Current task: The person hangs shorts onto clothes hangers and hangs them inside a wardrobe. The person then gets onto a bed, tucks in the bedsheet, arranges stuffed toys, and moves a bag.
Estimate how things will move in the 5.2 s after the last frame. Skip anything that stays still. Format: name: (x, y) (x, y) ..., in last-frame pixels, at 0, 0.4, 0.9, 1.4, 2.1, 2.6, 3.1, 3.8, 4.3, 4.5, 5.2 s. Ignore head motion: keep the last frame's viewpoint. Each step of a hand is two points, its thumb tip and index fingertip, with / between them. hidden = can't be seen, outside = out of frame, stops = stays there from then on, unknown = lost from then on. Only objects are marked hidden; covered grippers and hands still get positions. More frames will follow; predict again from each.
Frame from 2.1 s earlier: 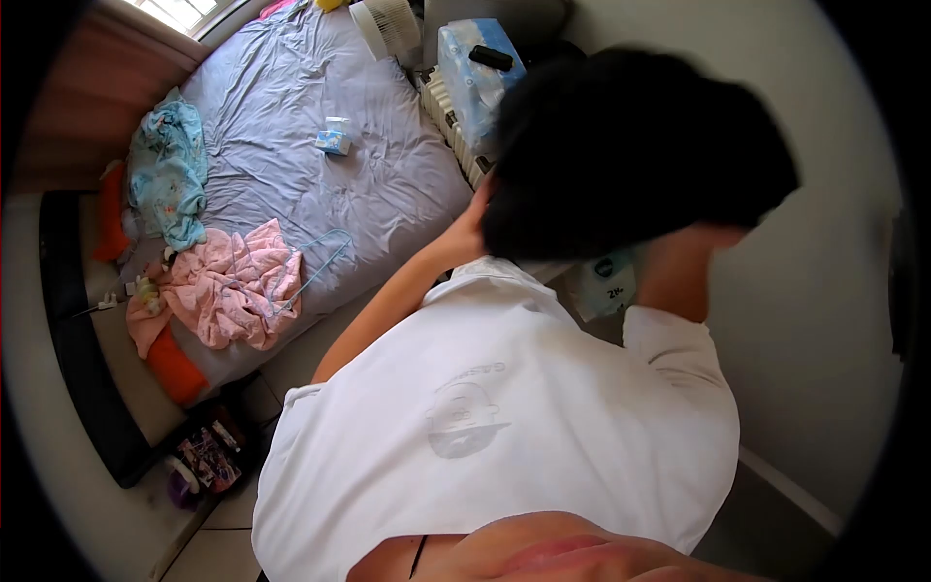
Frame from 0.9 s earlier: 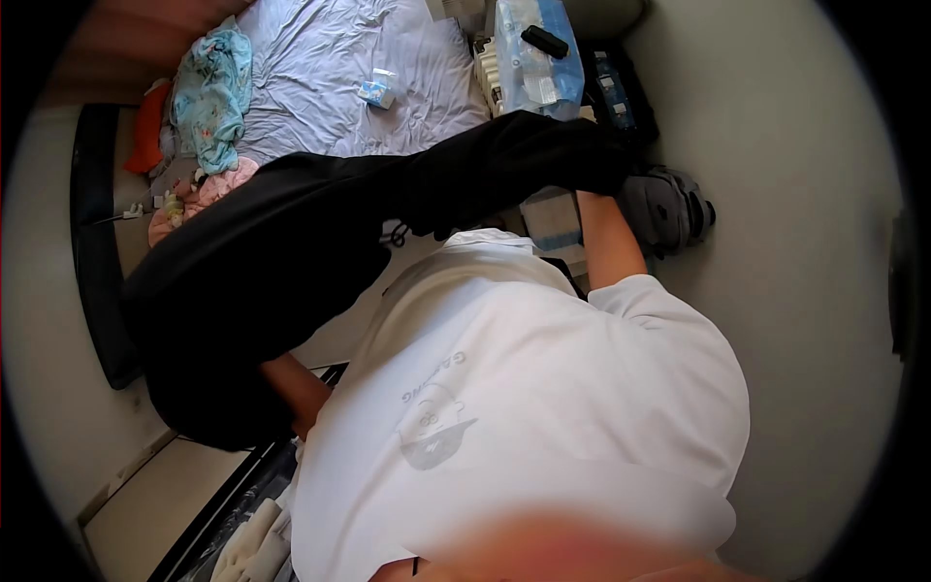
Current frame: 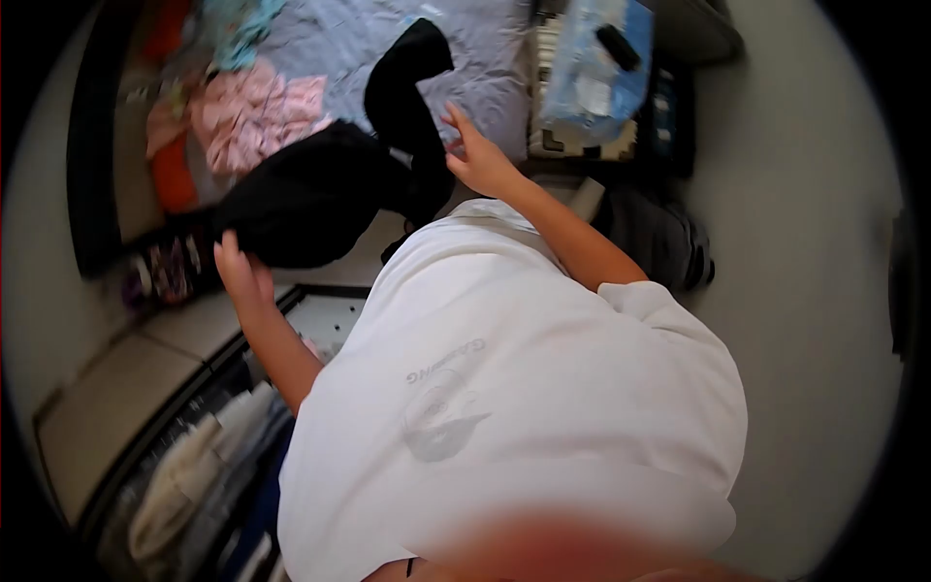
black pants: (327, 189) (249, 235) (268, 263) (239, 314) (212, 283) (227, 263) (183, 271) (163, 352) (166, 373) (164, 365) (136, 351)
gray-blue clothes hanger: (302, 120) (302, 120) (302, 120) (302, 120) (302, 120) (286, 117) (225, 124) (160, 278) (148, 329) (154, 342) (132, 338)
left hand: (227, 225)/(232, 209) (154, 260)/(155, 239) (224, 273)/(242, 256) (221, 340)/(232, 340) (204, 315)/(210, 309) (209, 309)/(219, 304) (173, 318)/(178, 303) (139, 367)/(140, 369) (141, 384)/(139, 383) (146, 373)/(136, 375) (187, 342)/(173, 339)
right hand: (450, 165)/(447, 117) (344, 245)/(308, 173) (260, 235)/(261, 239) (261, 333)/(250, 321) (285, 175)/(288, 174) (284, 141)/(289, 143) (216, 144)/(224, 158) (132, 282)/(167, 291) (140, 330)/(166, 344) (154, 342)/(174, 355) (145, 361)/(153, 361)

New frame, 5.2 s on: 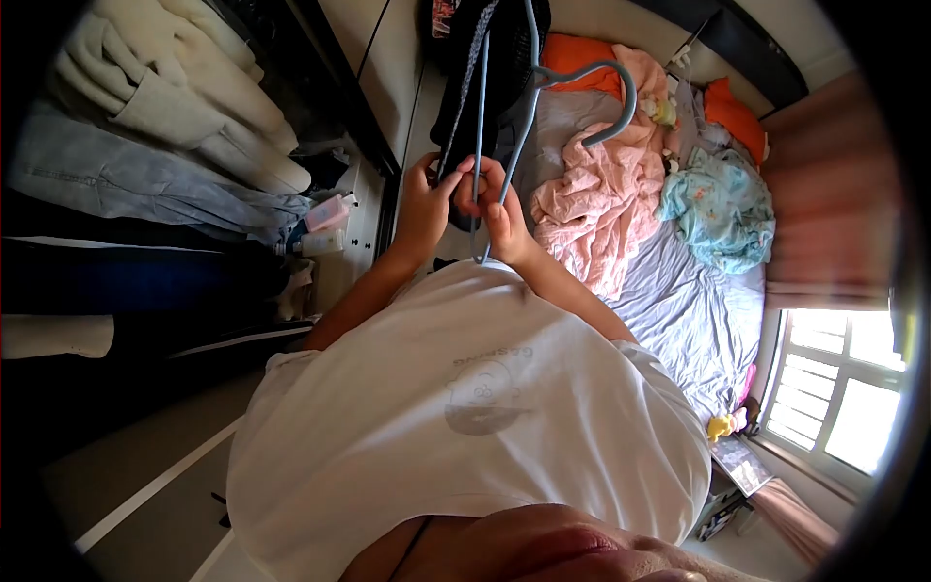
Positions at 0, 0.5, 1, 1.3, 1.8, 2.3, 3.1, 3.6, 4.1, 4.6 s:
black pants: (480, 87) (559, 122) (566, 158) (562, 145) (527, 165) (489, 225) (476, 172) (467, 142) (402, 114) (498, 83)
gray-blue clothes hanger: (512, 102) (567, 112) (578, 137) (564, 146) (541, 146) (506, 166) (473, 99) (415, 67) (345, 92) (324, 23)
left hand: (443, 188)/(459, 167) (476, 226)/(465, 215) (465, 222)/(455, 209) (481, 210)/(470, 195) (486, 169)/(493, 140) (455, 134)/(457, 113) (359, 127)/(336, 112) (344, 150)/(324, 148) (457, 190)/(413, 172) (157, 160)/(164, 142)
right hand: (495, 210)/(462, 167) (495, 153)/(512, 139) (496, 180)/(514, 170) (487, 191)/(513, 177) (505, 238)/(498, 212) (555, 267)/(529, 250) (581, 117)/(578, 103) (539, 17)/outside (403, 165)/(374, 135) (634, 14)/outside

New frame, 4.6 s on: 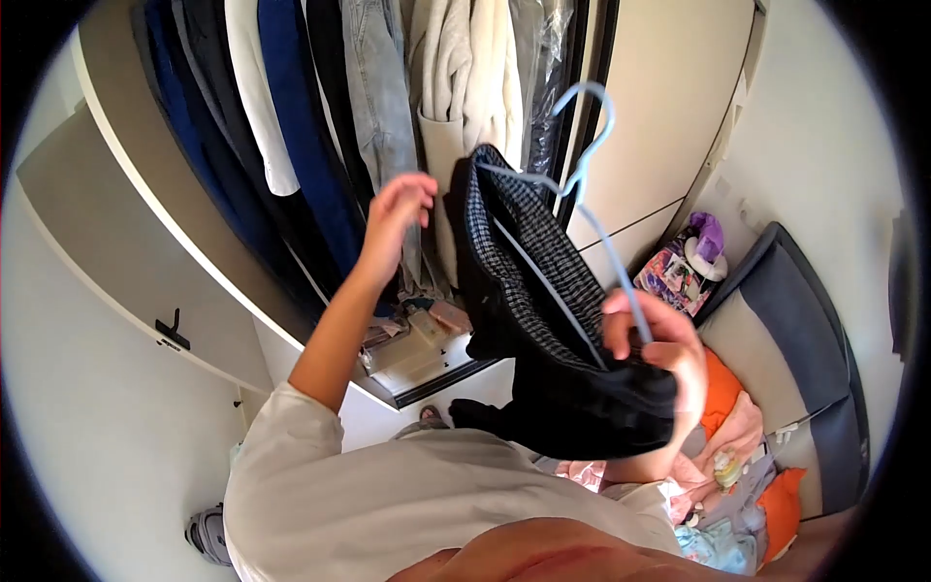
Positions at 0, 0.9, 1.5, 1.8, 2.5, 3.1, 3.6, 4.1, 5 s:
black pants: (560, 342) (417, 123) (431, 63) (426, 68) (378, 73) (400, 121) (392, 149) (425, 124) (415, 145)
gray-blue clothes hanger: (567, 211) outside outside outside hidden hidden hidden hidden hidden
left hand: (419, 192)/(430, 187) outside (376, 27)/(371, 30) (366, 30)/(351, 27) (389, 97)/(380, 82) (395, 163)/(394, 157) (377, 162)/(378, 165) (427, 89)/(407, 47) outside
right hand: (658, 357)/(606, 304) outside outside outside (375, 118)/(388, 76) (437, 234)/(449, 217) (423, 249)/(421, 233) (458, 397)/(462, 397) (469, 358)/(467, 356)

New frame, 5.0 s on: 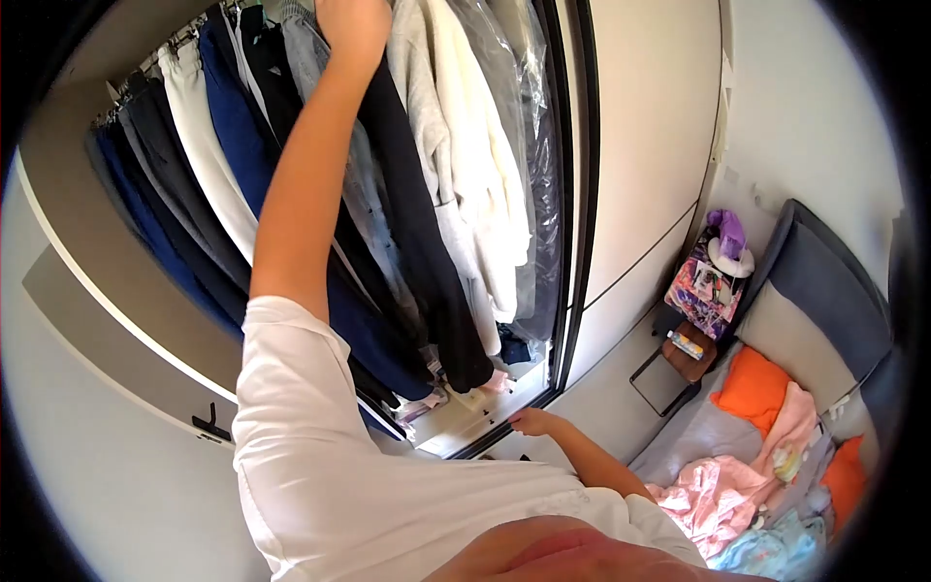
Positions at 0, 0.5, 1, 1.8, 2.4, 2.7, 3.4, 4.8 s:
black pants: (415, 233) (415, 239) (394, 267) (394, 267) (394, 267) (394, 267) (394, 267) (379, 200)
light turquoise clothes hanger: hidden hidden hidden (570, 576) (646, 546) (642, 474) (554, 304) (346, 16)
left hand: outside outside (595, 481)/(620, 472) (590, 529)/(591, 530) (634, 523)/(632, 519) (611, 477)/(613, 474) (430, 304)/(451, 289) (321, 38)/(299, 26)
right hand: (510, 428)/(508, 424) (510, 428)/(506, 423) (572, 483)/(571, 480) (584, 558)/(578, 552) (638, 549)/(636, 552) (624, 495)/(641, 489) (683, 345)/(706, 335) outside

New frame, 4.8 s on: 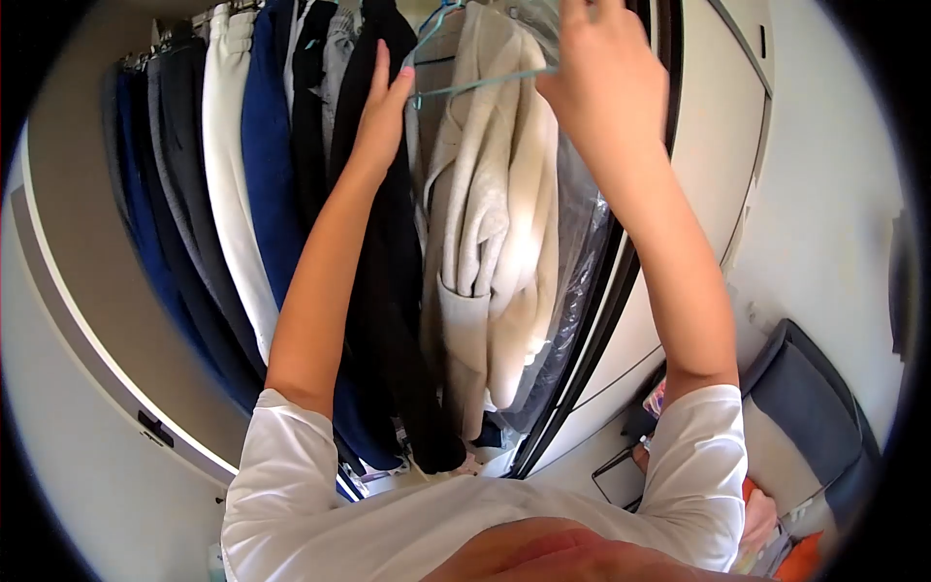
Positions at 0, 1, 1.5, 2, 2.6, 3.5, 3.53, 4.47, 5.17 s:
black pants: (396, 262) (435, 318) (435, 318) (435, 318) (435, 318) hidden hidden hidden hidden
pink quilted blanket: (756, 524) (756, 524) (756, 524) (756, 524) (756, 524) outside outside outside outside
left hand: (410, 68)/(383, 42) (432, 291)/(452, 274) (492, 558)/(504, 565) unknown
right hand: (586, 59)/outside (448, 149)/(450, 93) (530, 498)/(537, 482) outside outside outside outside outside unknown

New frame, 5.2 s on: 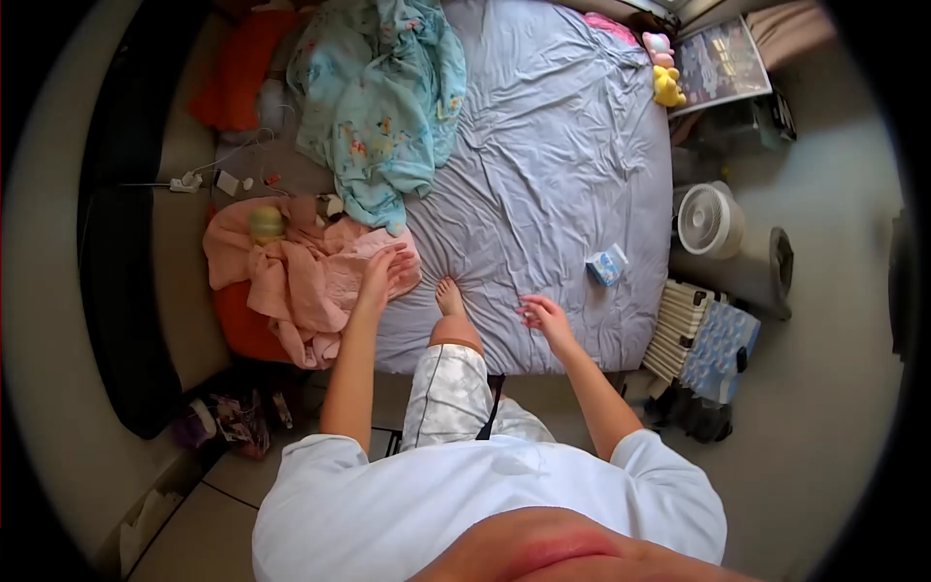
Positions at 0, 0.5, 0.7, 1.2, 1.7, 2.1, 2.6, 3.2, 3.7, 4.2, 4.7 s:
gray bedsheet: (538, 189) (538, 189) (538, 189) (538, 189) (538, 189) (538, 189) (609, 57) (615, 46) (621, 42) (609, 43) (612, 41)
left hand: (392, 250)/(403, 245) (428, 244)/(440, 243) (435, 237)/(445, 237) (597, 108)/(602, 115) (620, 2)/(623, 12) outside (594, 21)/(589, 28) (583, 14)/(588, 15) (578, 1)/(581, 1) (575, 10)/(575, 10) (594, 10)/(591, 7)
right hand: (531, 304)/(522, 297) (521, 242)/(508, 231) (558, 264)/(546, 252) (683, 205)/(674, 197) (710, 131)/(703, 128) (710, 99)/(703, 99) (632, 48)/(630, 58) (650, 30)/(646, 36) (656, 29)/(649, 26) (631, 24)/(629, 26) (626, 24)/(628, 27)

